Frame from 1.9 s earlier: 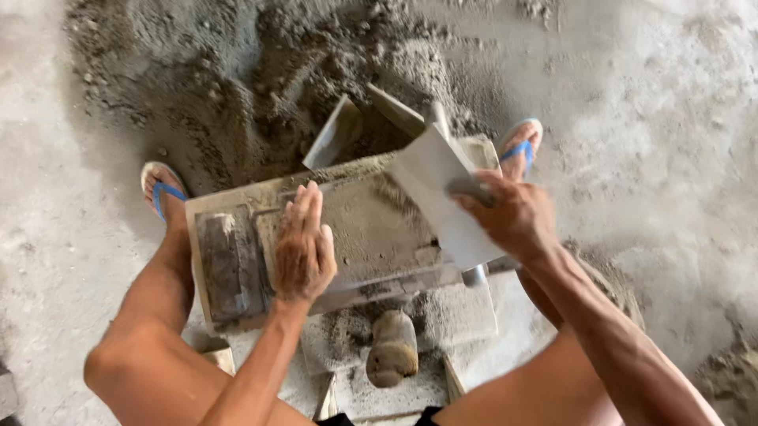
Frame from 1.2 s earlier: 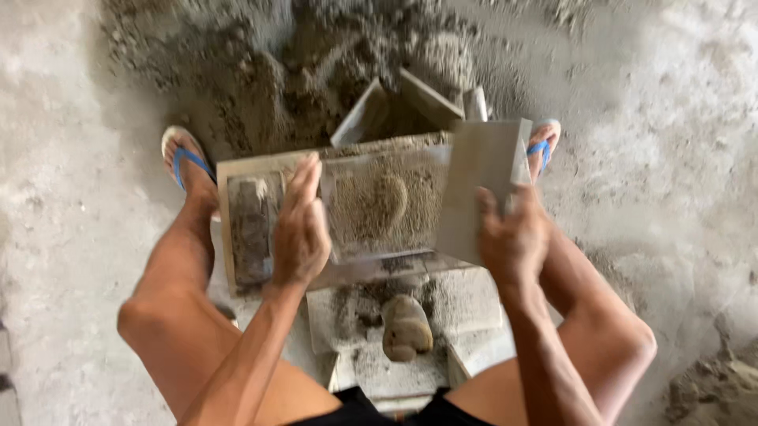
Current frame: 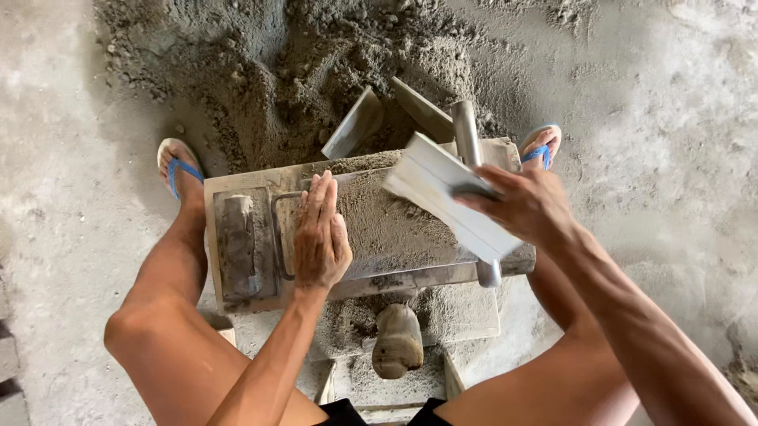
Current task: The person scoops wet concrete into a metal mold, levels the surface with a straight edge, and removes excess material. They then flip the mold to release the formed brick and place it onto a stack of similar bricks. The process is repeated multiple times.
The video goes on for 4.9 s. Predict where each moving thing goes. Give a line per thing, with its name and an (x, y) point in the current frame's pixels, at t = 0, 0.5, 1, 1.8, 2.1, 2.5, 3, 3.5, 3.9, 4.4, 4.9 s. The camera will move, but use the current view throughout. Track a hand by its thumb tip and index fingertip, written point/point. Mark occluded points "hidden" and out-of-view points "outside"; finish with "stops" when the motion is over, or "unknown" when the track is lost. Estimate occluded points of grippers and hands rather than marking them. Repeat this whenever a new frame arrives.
flat metal leveling scraper: (450, 196) (431, 215) (490, 202) (349, 244) (465, 223) (737, 317) (683, 352) (668, 365) stops
press lid with handle: (244, 245) (244, 245) (244, 245) (244, 245) (244, 245) (244, 245) (244, 245) (244, 245) (244, 245) (331, 219) (401, 223)
steel pipe: (473, 166) (473, 166) (473, 166) (473, 166) (473, 166) (473, 166) (473, 166) (473, 166) (473, 166) (492, 205) (506, 192)
left hand: (337, 222)/(337, 188) (336, 222)/(334, 187) (335, 221)/(330, 187) (276, 217)/(293, 187) (362, 209)/(380, 196) (679, 304)/(709, 286) (640, 290)/(636, 273) (396, 237)/(406, 217) (267, 238)/(230, 250) (338, 247)/(307, 215) (411, 251)/(395, 213)
right hand: (466, 203)/(475, 185) (428, 230)/(463, 219) (498, 210)/(521, 213) (352, 258)/(383, 229) (478, 233)/(520, 211) outside (722, 354)/outside (457, 255)/(446, 217) (348, 264)/(340, 242) (492, 225)/(497, 229) (505, 228)/(501, 231)

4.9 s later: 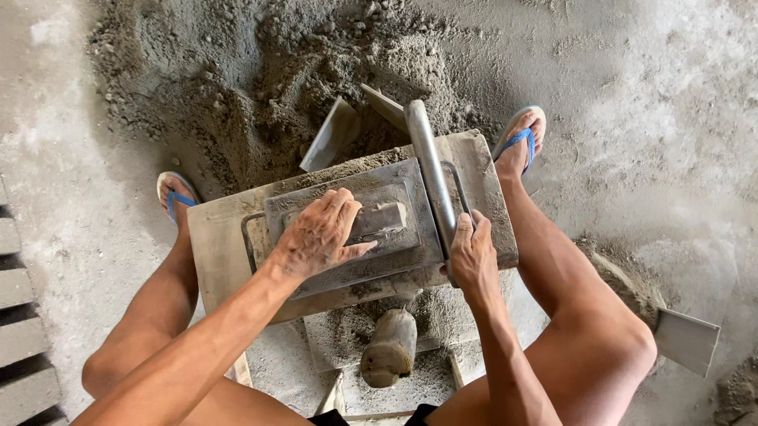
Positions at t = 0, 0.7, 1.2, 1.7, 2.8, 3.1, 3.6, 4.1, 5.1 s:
press lid with handle: (361, 225) (360, 223) (332, 236) (335, 234) (335, 237) (346, 230) (344, 228) (350, 228) (358, 227)
steel pipe: (435, 183) (460, 257) (361, 280) (365, 270) (364, 274) (369, 289) (361, 271) (377, 294) (458, 197)
left hand: (375, 252)/(357, 216) (386, 246)/(364, 203) (331, 278)/(306, 215) (333, 279)/(304, 216) (331, 278)/(306, 220) (334, 279)/(307, 218) (335, 274)/(307, 216) (338, 274)/(308, 214) (257, 217)/(268, 229)
right hand: (467, 219)/(471, 221) (470, 239)/(476, 225) (336, 249)/(344, 276) (335, 237)/(348, 262) (340, 240)/(353, 270) (337, 261)/(354, 287) (346, 254)/(356, 272) (348, 271)/(370, 298) (436, 168)/(434, 165)

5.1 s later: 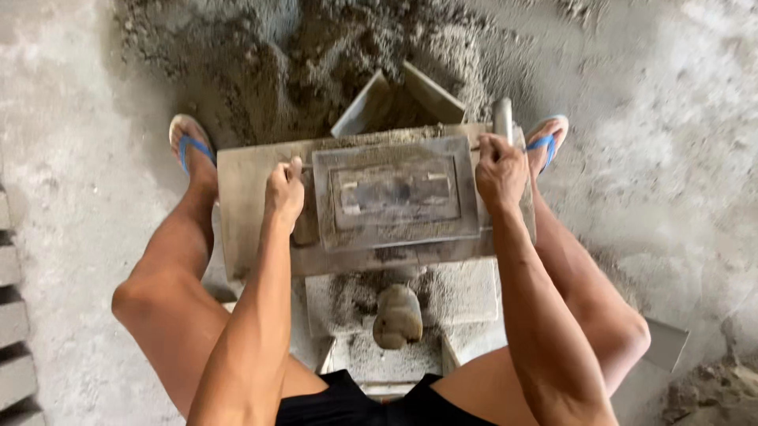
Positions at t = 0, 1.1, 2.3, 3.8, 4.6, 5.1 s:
press lid with handle: (394, 193) (404, 346) (396, 341) (337, 255) (248, 197) (248, 197)
metal brick mold with handles: (394, 195) (405, 342) (386, 296) stops
left hand: (296, 168)/(300, 184) (315, 283)/(320, 300) (347, 202)/(363, 181) (343, 290)/(314, 258) (307, 284)/(331, 293) (327, 297)/(352, 307)
right hand: (483, 146)/(478, 144) (514, 312)/(502, 313) (434, 212)/(464, 191) (352, 282)/(354, 264) (480, 271)/(469, 270) (481, 296)/(460, 302)

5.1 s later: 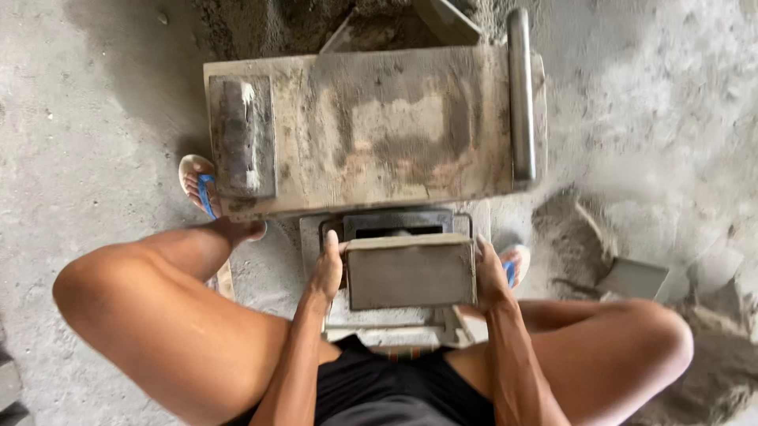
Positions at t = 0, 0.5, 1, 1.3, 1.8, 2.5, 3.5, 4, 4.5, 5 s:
freshly molded concrete brick: (410, 272) outside hidden hidden hidden outside outside outside outside hidden
left hand: (332, 241)/(355, 254) outside unknown
right hand: (485, 242)/(461, 250) outside unknown

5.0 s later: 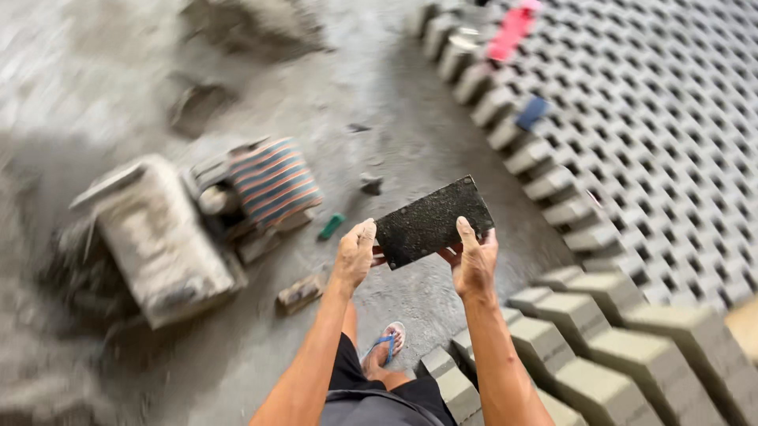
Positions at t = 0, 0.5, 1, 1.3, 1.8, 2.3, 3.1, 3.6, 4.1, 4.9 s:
black rectangular base plate: (432, 222) (99, 212) outside (61, 206) (167, 219) (146, 232) stops
stool with striped seat: (272, 181) (272, 181) (272, 181) (272, 181) (272, 181) (272, 181) (256, 178) (207, 181) stops
left hand: (377, 231)/(378, 226) (65, 257)/(88, 251) outside/(7, 237) (68, 229)/(74, 243) (179, 228)/(181, 245) (152, 243)/(156, 259) (266, 286)/(241, 285) (192, 252)/(194, 259) (141, 233)/(142, 234) (236, 232)/(245, 235)
right hand: (461, 225)/(469, 222) (131, 178)/(142, 165) (3, 149)/(6, 143) (52, 166)/(57, 166) (161, 199)/(157, 198) (149, 210)/(140, 209) (219, 156)/(235, 156) (166, 179)/(181, 182) (130, 205)/(145, 203) (204, 181)/(209, 181)

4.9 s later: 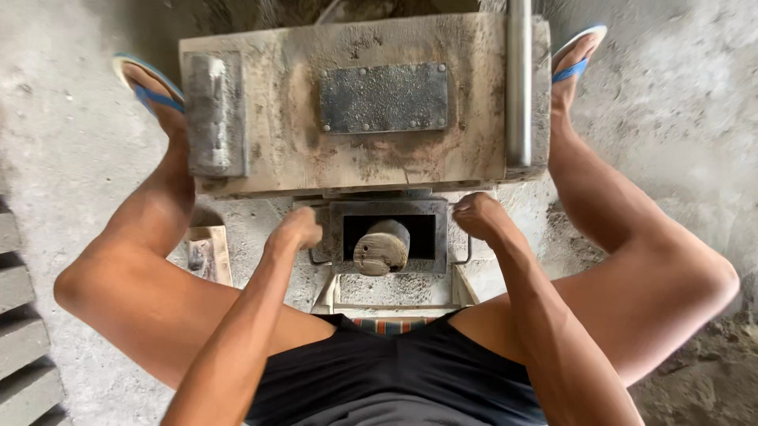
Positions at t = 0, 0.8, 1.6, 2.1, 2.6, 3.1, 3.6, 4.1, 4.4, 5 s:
metal brick mold with handles: (388, 235) (396, 260) (395, 115) (397, 106) stops
metal scooping plate: (332, 11) (332, 11) (332, 11) (340, 0) outside outside outside outside outside outside
metal scooping plate: outside outside outside outside outside outside (430, 13) outside outside outside
left hand: (321, 238)/(317, 240) (272, 230)/(288, 254) (262, 64)/(276, 103) outside/(342, 8) outside outside (332, 12)/(333, 27) outside outside outside
right hand: (452, 218)/(452, 219) (516, 213)/(499, 234) (518, 41)/(516, 77) outside outside outside (429, 31)/(427, 42) outside outside outside

